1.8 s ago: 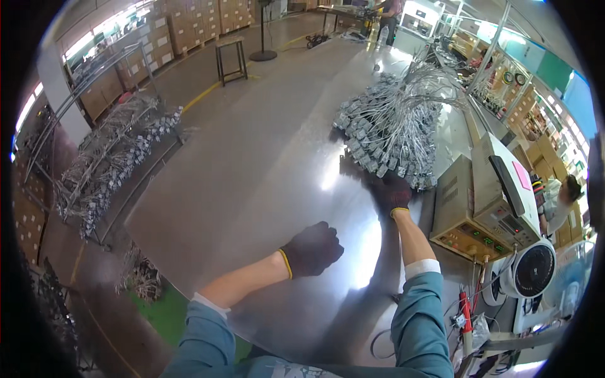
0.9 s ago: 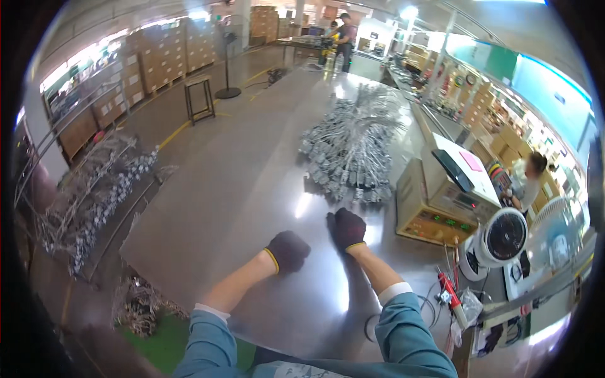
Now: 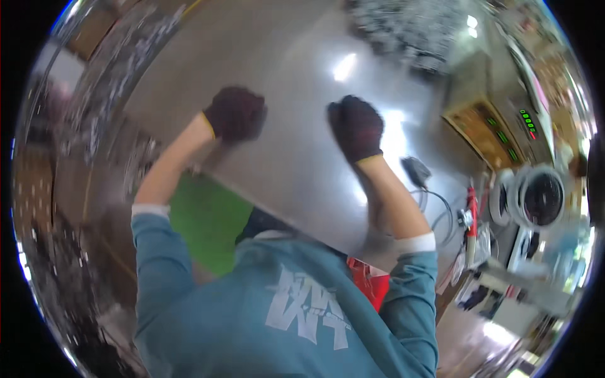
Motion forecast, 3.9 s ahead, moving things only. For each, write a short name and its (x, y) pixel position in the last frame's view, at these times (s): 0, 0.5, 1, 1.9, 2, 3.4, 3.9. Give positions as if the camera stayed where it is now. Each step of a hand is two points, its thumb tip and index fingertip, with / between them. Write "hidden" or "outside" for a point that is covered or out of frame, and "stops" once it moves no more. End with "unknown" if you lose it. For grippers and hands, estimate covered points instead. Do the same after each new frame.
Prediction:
left hand: (258, 116)/(254, 110) (172, 148)/(165, 141) (226, 173)/(222, 165) (240, 136)/(241, 136) (237, 138)/(238, 137) (224, 188)/(217, 190) (235, 174)/(232, 176)
right hand: (334, 105)/(345, 112) (318, 99)/(335, 106) (213, 114)/(224, 113) (177, 85)/(179, 80) (176, 87)/(177, 82) (194, 87)/(193, 86) (176, 93)/(179, 89)

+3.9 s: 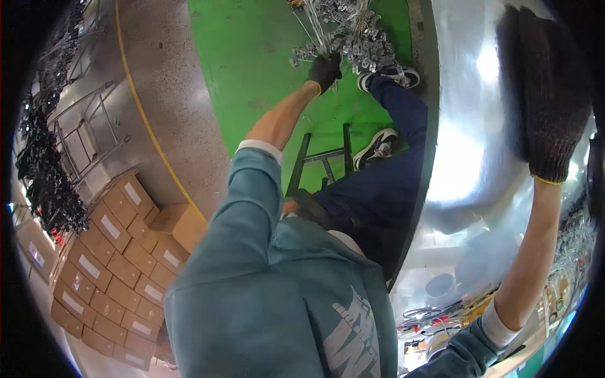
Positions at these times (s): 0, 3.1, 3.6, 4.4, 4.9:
bundle of silver wires with grey connectors: (321, 40) (310, 94) (285, 103) (155, 234) hidden
left hand: (350, 70)/(344, 65) (305, 120)/(299, 113) (289, 109)/(281, 108) unknown

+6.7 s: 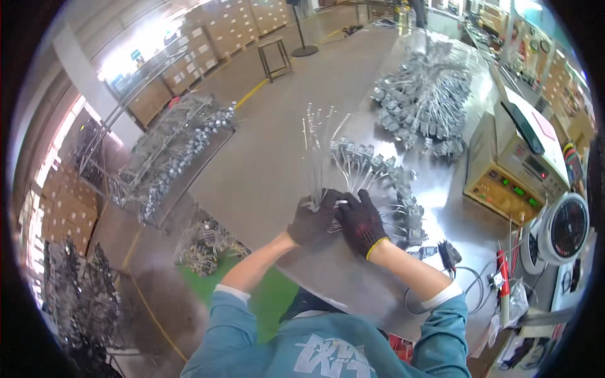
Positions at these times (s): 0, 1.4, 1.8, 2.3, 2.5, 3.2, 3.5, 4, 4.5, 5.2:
bundle of silver wires with grey connectors: (359, 180) (386, 180) (383, 180) (380, 188) (389, 196) (375, 198) (379, 202) stops
left hand: (337, 200)/(342, 196) (354, 152)/(354, 150) (364, 147)/(362, 143) (359, 149)/(359, 144) (362, 147)/(364, 143) (364, 149)/(365, 145) (362, 148)/(363, 146) (361, 152)/(362, 147) (362, 151)/(362, 149) (366, 149)/(367, 146)
right hand: (343, 219)/(339, 212) (390, 264)/(412, 227) (381, 253)/(388, 224) (335, 283)/(327, 262) (398, 251)/(413, 225) (393, 265)/(390, 244) (417, 242)/(421, 228) (420, 229)/(432, 202) (418, 228)/(417, 214) (413, 225)/(413, 214)

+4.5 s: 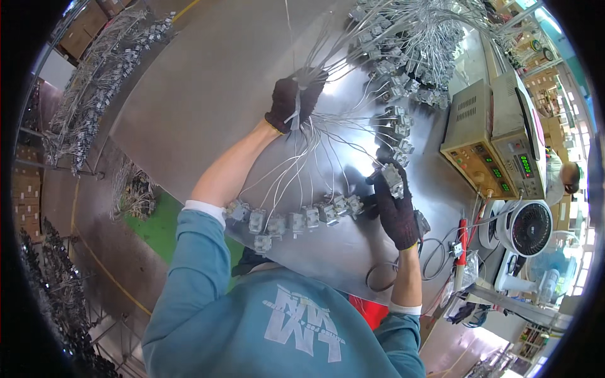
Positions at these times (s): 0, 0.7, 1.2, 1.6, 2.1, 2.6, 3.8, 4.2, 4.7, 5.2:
bundle of silver wires with grey connectors: (329, 146) (331, 147) (329, 143) (309, 142) (321, 148) (318, 150) (315, 150) (313, 150) (309, 157) (305, 162)
left hand: (322, 82)/(322, 79) (327, 81)/(328, 77) (322, 82)/(325, 81) (294, 72)/(291, 65) (322, 83)/(315, 86) (321, 86)/(316, 87) (318, 95)/(318, 83) (315, 97)/(323, 84) (305, 125)/(301, 111) (269, 169)/(287, 141)
right hand: (378, 184)/(378, 166) (374, 180)/(374, 166) (401, 140)/(398, 136) (341, 102)/(350, 92) (389, 130)/(385, 121) (390, 144)/(386, 133) (390, 147)/(387, 135) (386, 147)/(383, 136) (382, 150)/(380, 139) (381, 151)/(379, 141)

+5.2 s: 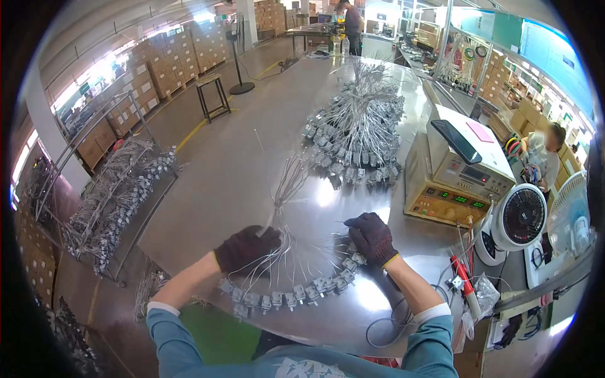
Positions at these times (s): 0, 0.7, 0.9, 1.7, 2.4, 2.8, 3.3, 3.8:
bundle of silver wires with grey connectors: (295, 257) (324, 263) (324, 262) (321, 259) (318, 262) stops
left hand: (269, 268)/(278, 244) (335, 260)/(348, 239) (337, 255)/(351, 235) (327, 255)/(350, 238) (335, 245)/(354, 236) stops
right hand: (352, 231)/(349, 224) (375, 233)/(370, 225) stops

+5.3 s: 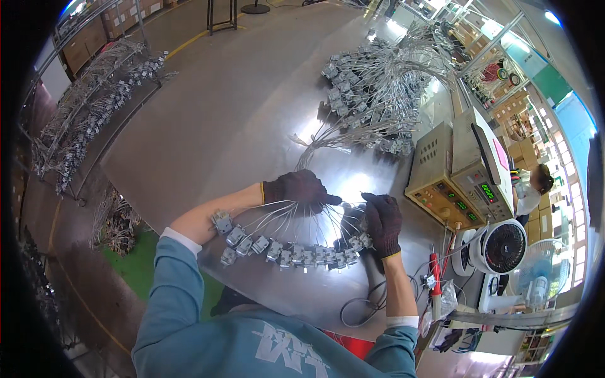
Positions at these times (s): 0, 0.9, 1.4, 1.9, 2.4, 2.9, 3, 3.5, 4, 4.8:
bundle of silver wires with grey connectors: (299, 217) (299, 217) (299, 217) (296, 219) (297, 222) (311, 221) (313, 221) (306, 227) stops
black test plug with cable: hidden hidden hidden hidden hidden (385, 255) (385, 255) (385, 255) (385, 255) (405, 248)
right hand: (370, 207)/(367, 196) (371, 207)/(367, 196) (372, 207)/(367, 197) (371, 214)/(367, 205) (358, 216)/(360, 207) (253, 290)/(273, 267) (257, 280)/(279, 261) (286, 273)/(306, 250) (407, 240)/(413, 229) (407, 251)/(411, 243)

